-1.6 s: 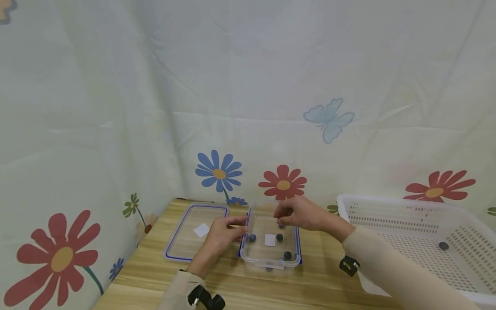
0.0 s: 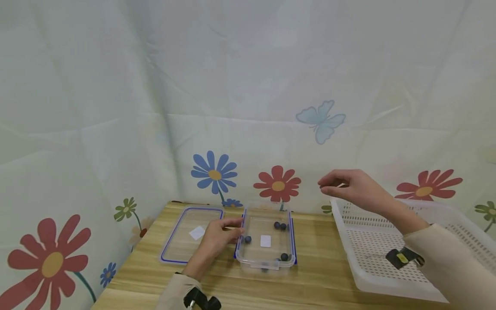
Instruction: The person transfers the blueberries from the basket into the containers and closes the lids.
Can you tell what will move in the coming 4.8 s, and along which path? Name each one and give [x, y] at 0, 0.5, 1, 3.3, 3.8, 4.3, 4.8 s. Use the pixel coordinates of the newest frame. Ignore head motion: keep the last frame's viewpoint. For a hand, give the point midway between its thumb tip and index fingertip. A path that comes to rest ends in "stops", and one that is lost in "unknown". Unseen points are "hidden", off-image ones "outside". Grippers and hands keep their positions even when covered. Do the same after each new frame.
blueberry: [433, 242] [433, 242] [433, 242] hidden hidden [410, 227] [397, 208]
right hand: [314, 188] [349, 186] [380, 188] unknown

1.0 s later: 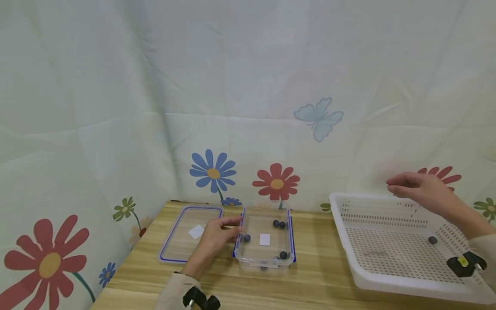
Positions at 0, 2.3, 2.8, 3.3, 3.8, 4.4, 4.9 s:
blueberry: [432, 240] hidden hidden [409, 225] [396, 206] [360, 185] [320, 181]

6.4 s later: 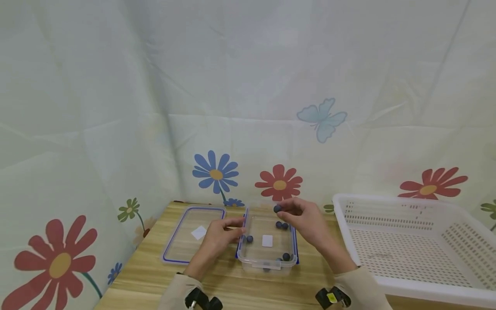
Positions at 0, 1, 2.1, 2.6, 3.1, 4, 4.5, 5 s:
blueberry: [277, 208] [276, 220] [258, 247] stops
left hand: [241, 223] [240, 223] [240, 222] [240, 223] [238, 220] [202, 206] [179, 209] [171, 216]
right hand: [273, 209] [272, 220] [273, 218] [273, 217] [271, 215] [228, 216] [204, 219] [201, 225]

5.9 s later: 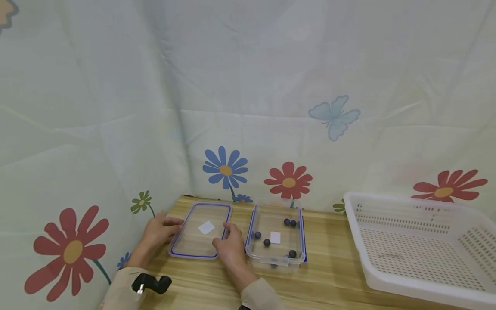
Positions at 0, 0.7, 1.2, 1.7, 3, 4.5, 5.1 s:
clear plastic lid with blue rim: [202, 229] [197, 221] [207, 208] [234, 205] [279, 202] [282, 192] [279, 194]
left hand: [179, 223] [172, 214] [181, 201] [205, 200] [244, 195] [243, 192] [243, 188]
right hand: [216, 231] [214, 224] [227, 209] [255, 204] [302, 199] [301, 197] [301, 193]

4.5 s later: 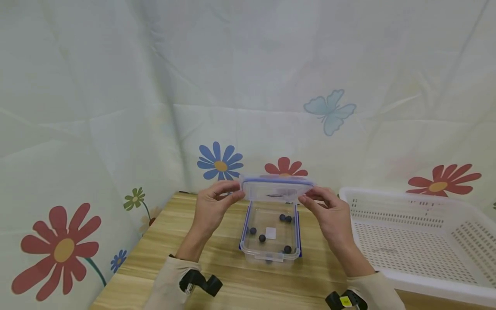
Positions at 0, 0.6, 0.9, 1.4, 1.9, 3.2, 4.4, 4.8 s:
clear plastic lid with blue rim: [277, 188] [274, 190] [274, 192] [273, 197] [273, 206] [273, 217] [272, 221] [272, 221]
left hand: [238, 188] [238, 184] [238, 183] [240, 187] [245, 196] [247, 207] [247, 211] [243, 211]
right hand: [296, 193] [296, 189] [297, 187] [294, 189] [294, 195] [288, 208] [287, 211] [292, 211]

